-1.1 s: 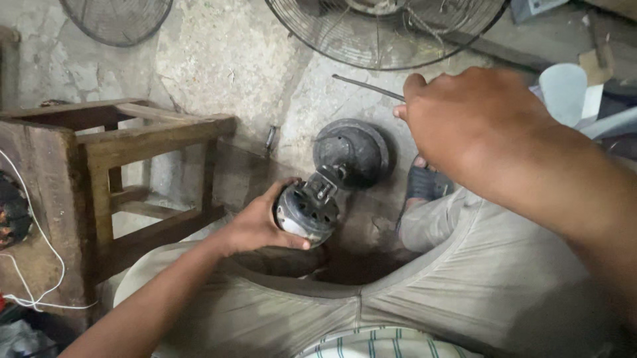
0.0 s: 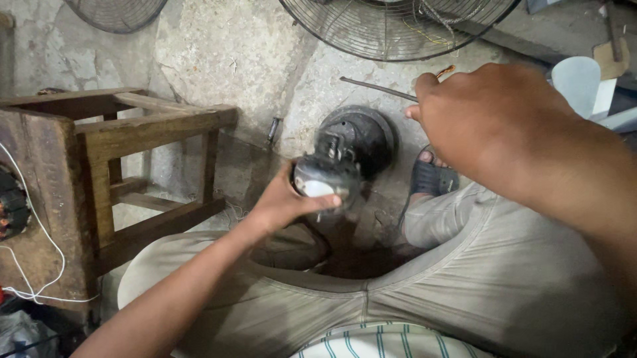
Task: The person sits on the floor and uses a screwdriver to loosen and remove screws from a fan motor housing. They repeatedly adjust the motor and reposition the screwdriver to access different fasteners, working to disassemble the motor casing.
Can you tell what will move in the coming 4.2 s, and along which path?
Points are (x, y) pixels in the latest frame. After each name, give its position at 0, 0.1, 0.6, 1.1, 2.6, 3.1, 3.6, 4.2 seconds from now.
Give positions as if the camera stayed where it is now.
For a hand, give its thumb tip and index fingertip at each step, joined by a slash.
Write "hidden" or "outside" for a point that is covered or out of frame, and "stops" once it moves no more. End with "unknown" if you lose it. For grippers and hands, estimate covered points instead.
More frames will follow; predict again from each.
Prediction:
black fan motor on round stand: (326, 181) (321, 167) (319, 116) (332, 100) (340, 89) (340, 89) (338, 94) (327, 103)
long screwdriver with blue handle: (404, 95) (403, 96) (416, 98) (426, 98) (431, 86) (431, 84) (411, 65) (438, 95)
left hand: (334, 203)/(310, 163) (327, 183)/(301, 155) (320, 118)/(305, 119) (317, 106)/(289, 108) (326, 127)/(333, 135) (319, 123)/(318, 132) (324, 103)/(290, 96) (352, 108)/(280, 75)
right hand: (416, 123)/(441, 104) (418, 123)/(445, 106) (427, 119)/(459, 105) (437, 112)/(468, 105) (437, 98)/(475, 91) (436, 98)/(475, 92) (413, 81)/(453, 72) (444, 112)/(479, 108)

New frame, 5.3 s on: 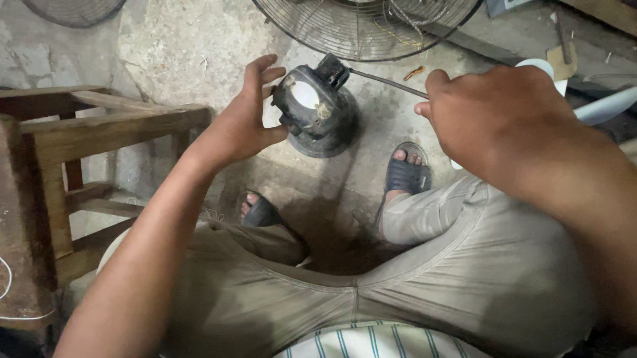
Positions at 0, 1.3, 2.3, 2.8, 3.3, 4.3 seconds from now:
long screwdriver with blue handle: (414, 92) (393, 95) (444, 70) (438, 76) (431, 84) (521, 31)
left hand: (286, 130)/(271, 55) (254, 70)/(247, 49) (303, 123)/(281, 67) (291, 125)/(284, 72) (296, 128)/(282, 67) (292, 129)/(282, 74)
right hand: (419, 111)/(456, 110) (399, 118)/(435, 108) (447, 95)/(486, 86) (440, 93)/(476, 80) (438, 108)/(468, 93) (536, 43)/(557, 3)

